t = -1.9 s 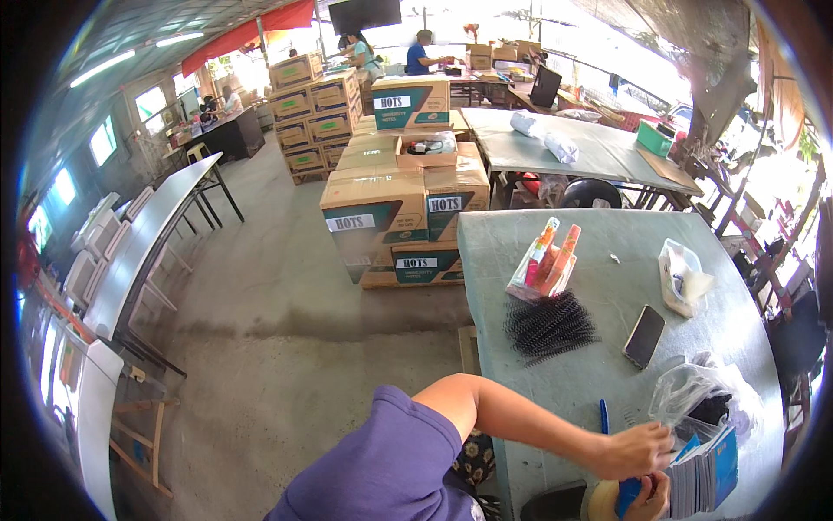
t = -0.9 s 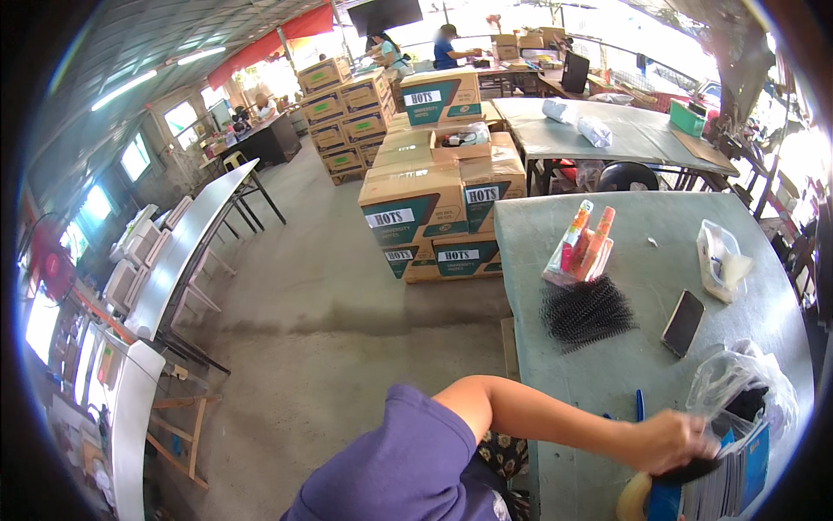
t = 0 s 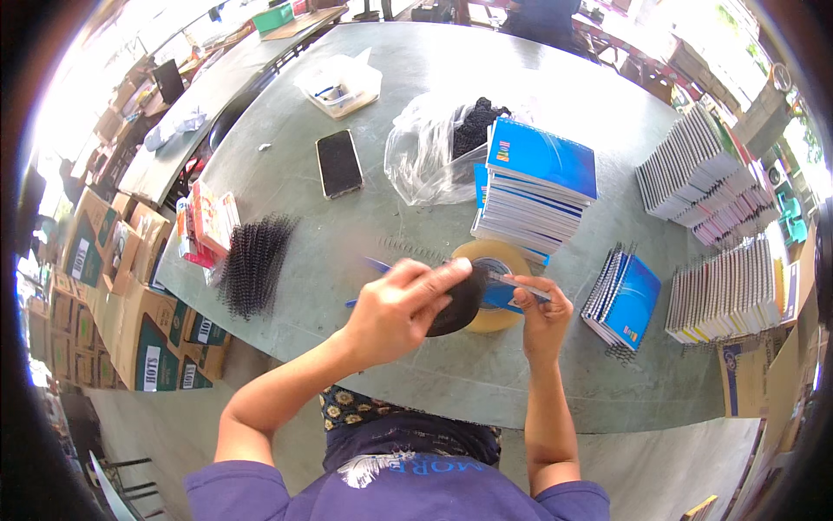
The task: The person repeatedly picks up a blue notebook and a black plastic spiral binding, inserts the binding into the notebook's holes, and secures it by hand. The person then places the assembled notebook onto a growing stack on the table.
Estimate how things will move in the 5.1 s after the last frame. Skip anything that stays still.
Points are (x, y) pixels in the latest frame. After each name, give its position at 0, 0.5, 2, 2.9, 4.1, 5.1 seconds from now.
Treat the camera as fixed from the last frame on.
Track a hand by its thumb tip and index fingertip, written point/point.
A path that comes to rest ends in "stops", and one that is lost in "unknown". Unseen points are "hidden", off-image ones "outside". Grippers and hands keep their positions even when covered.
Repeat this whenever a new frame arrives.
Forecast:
black rounded rubber pad: (454, 302) (450, 303) (439, 370) stops
blue notebook: (501, 289) (496, 291) (465, 286) (648, 299) (633, 303) (633, 303)
blue notebook: (541, 159) (541, 159) (541, 159) (541, 159) (493, 277) (467, 269)
black plastic spiral binding: (436, 254) (454, 267) (456, 277) (623, 283) (616, 294) (616, 294)
left hand: (435, 288)/(456, 251) (435, 289)/(457, 254) (508, 320)/(521, 303) (532, 345)/(553, 315) (476, 278)/(478, 262) (398, 276)/(418, 230)
right hand: (514, 288)/(516, 279) (505, 289)/(506, 281) (499, 310)/(493, 304) (661, 291)/(665, 280) (541, 282)/(567, 259) (466, 272)/(472, 257)

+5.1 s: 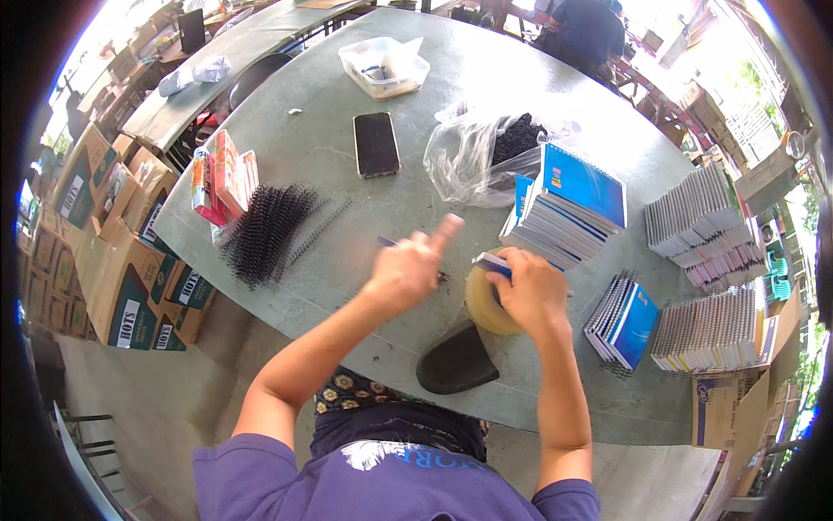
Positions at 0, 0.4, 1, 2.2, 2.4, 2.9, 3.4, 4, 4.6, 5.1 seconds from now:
black rounded rubber pad: (456, 362) (456, 362) (456, 362) (456, 362) (456, 362) (454, 371) (482, 302) (500, 313) (492, 354) (482, 367)
blue notebook: (501, 271) (510, 272) (517, 282) (510, 289) (504, 285) (506, 284) (517, 293) (517, 291) (512, 292) (521, 292)
black plastic spiral binding: hidden (466, 253) (479, 263) (462, 264) (447, 254) (437, 241) (451, 249) (482, 270) (495, 283) (504, 278)
left hand: (425, 268)/(452, 226) (475, 262)/(478, 247) (486, 268)/(481, 260) (474, 272)/(473, 251) (464, 269)/(463, 252) (463, 358)/(465, 337) (462, 291)/(487, 272) (491, 304)/(512, 285) (501, 338)/(519, 312) (544, 321)/(565, 298)
right hand: (496, 274)/(502, 261) (500, 267)/(505, 256) (505, 269)/(502, 261) (500, 275)/(498, 263) (494, 270)/(500, 259) (520, 285)/(523, 267) (527, 305)/(529, 292) (522, 309)/(524, 292) (517, 310)/(518, 291) (529, 313)/(530, 300)

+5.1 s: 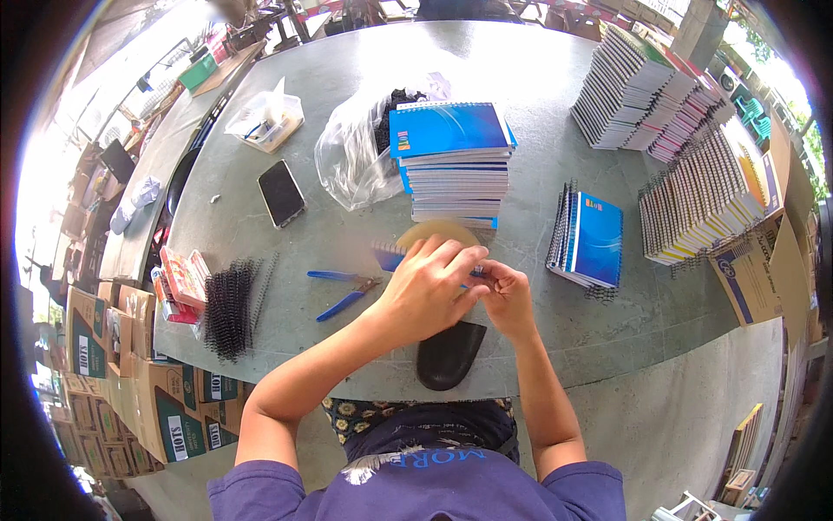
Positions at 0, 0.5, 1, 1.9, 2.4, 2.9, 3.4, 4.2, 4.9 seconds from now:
blue notebook: (432, 267) (429, 273) (601, 234) stops
blue notebook: (449, 129) (449, 129) (449, 129) (459, 129) (425, 243) (443, 260) (420, 261) (419, 264) (429, 259)
black plastic spiral binding: (423, 258) (423, 267) (581, 226) (572, 229) stops
black plastic spiral binding: (264, 289) (264, 289) (264, 289) (264, 289) (264, 289) (264, 289) (258, 292) (344, 268) (368, 259)
left hand: (472, 283)/(481, 251) (471, 289)/(481, 270) (465, 288)/(474, 263) (398, 318)/(398, 304) (405, 252)/(399, 224) (431, 272)/(427, 257) (289, 274)/(283, 258) (372, 255)/(371, 246) (398, 286)/(390, 277)
right hand: (467, 279)/(462, 266) (468, 282)/(467, 269) (588, 271)/(587, 251) (421, 167)/(407, 143) (470, 262)/(479, 238) (438, 256)/(447, 233) (409, 254)/(403, 244) (411, 259)/(398, 248) (391, 256)/(391, 241)

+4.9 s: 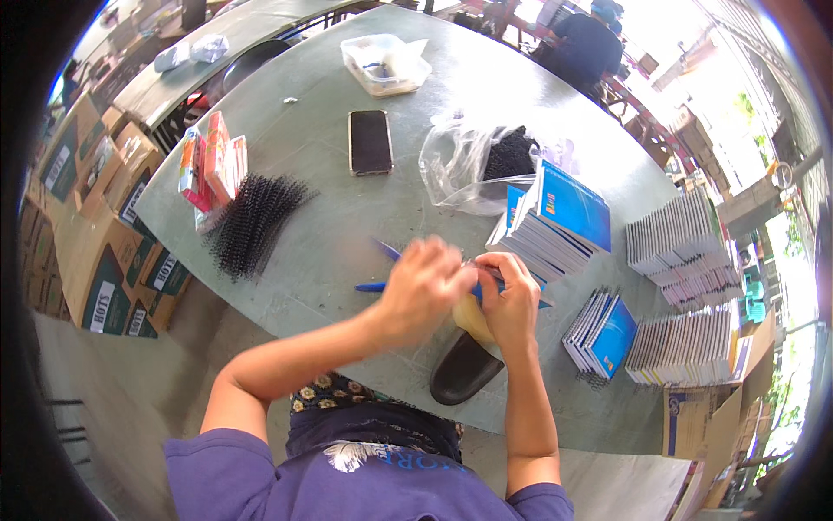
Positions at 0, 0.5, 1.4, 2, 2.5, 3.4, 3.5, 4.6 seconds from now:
black rounded rubber pad: (465, 370) (468, 316) (512, 319) (460, 366) (466, 373) stops
blue notebook: (497, 289) (498, 292) (498, 294) (491, 298) (508, 303) (490, 295) (488, 295) (495, 308)
black plastic spiral binding: (462, 264) (457, 246) (487, 271) (501, 293) (514, 302) (495, 290) (493, 289) hidden
left hand: (460, 298)/(460, 287) (445, 301)/(468, 279) (476, 298)/(500, 284) (453, 352)/(464, 331) (497, 308)/(506, 287) (518, 336)/(532, 321) (517, 337)/(530, 322) (516, 330)/(529, 322)
right hand: (475, 271)/(483, 259) (514, 300)/(517, 286) (500, 316)/(506, 300) (497, 314)/(499, 297) (511, 317)/(510, 308) (506, 326)/(509, 316) stops

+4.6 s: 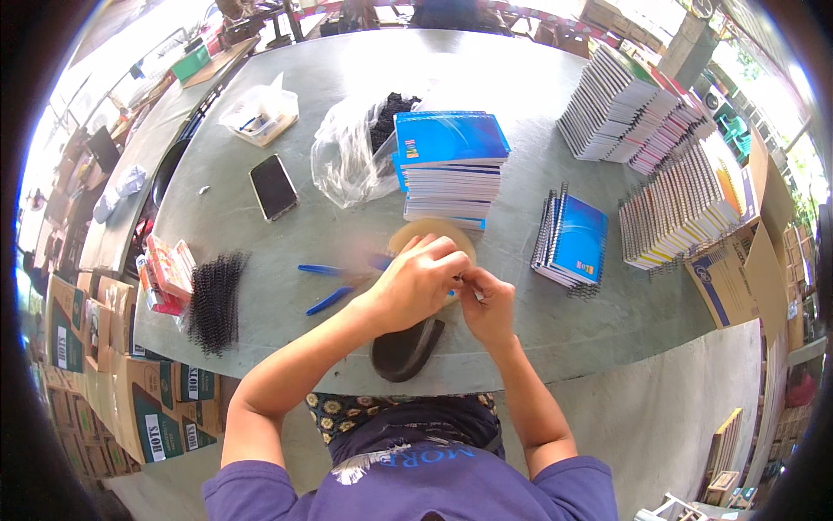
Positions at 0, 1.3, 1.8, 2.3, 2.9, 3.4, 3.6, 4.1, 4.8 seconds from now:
blue notebook: (423, 274) (562, 203) (581, 238) (582, 229) stops
blue notebook: (450, 138) (450, 138) (450, 138) (450, 138) (500, 188) (419, 256) (415, 258) (407, 258) (418, 264)
black plastic spiral binding: hidden hidden hidden hidden hidden hidden (248, 273) (305, 273) (374, 259)
left hand: (454, 284)/(462, 271) (490, 295)/(502, 257) (473, 302)/(483, 271) (553, 260)/(561, 241) (445, 227)/(454, 204) (255, 286)/(243, 287) (259, 284)/(244, 281) (327, 273)/(319, 237) (386, 264)/(377, 257)
right hand: (460, 282)/(455, 271) (571, 229)/(572, 219) (599, 252)/(607, 243) (601, 233)/(601, 222) (544, 215)/(543, 185) (432, 251)/(429, 242) (424, 249)/(424, 239) (405, 248)/(405, 240) (423, 257)/(410, 246)

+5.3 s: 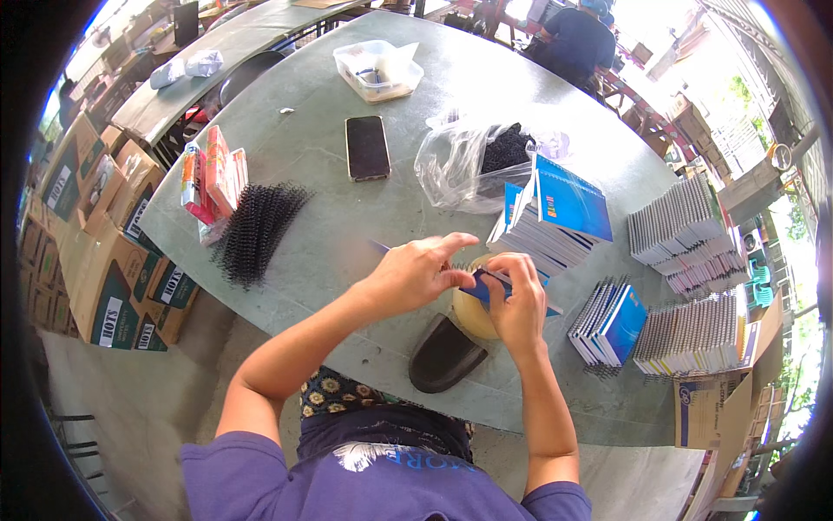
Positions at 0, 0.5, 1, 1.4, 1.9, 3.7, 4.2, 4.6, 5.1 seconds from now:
black rounded rubber pad: (445, 356) (450, 367) (464, 282) (464, 332) (494, 324) (443, 371) stops
blue notebook: (501, 292) (498, 290) (509, 302) (496, 302) (498, 296) (497, 307) (492, 301) (492, 301) (654, 311)
black plastic spiral binding: (449, 264) (438, 251) (465, 270) (445, 262) (473, 270) (486, 298) (487, 289) (488, 284) (643, 303)
left hand: (463, 277)/(459, 259) (461, 330)/(455, 311) (443, 287)/(471, 264) (457, 317)/(480, 304) (479, 309)/(501, 296) (517, 326)/(528, 316) (526, 341)/(534, 327) (519, 337)/(532, 330) (543, 330)/(569, 315)
right hand: (486, 278)/(491, 266) (491, 279)/(492, 266) (512, 306)/(513, 290) (506, 313)/(506, 299) (502, 320)/(504, 302) (513, 325)/(514, 318) (517, 331)/(518, 322) (521, 333)/(524, 324) (622, 342)/(628, 329)

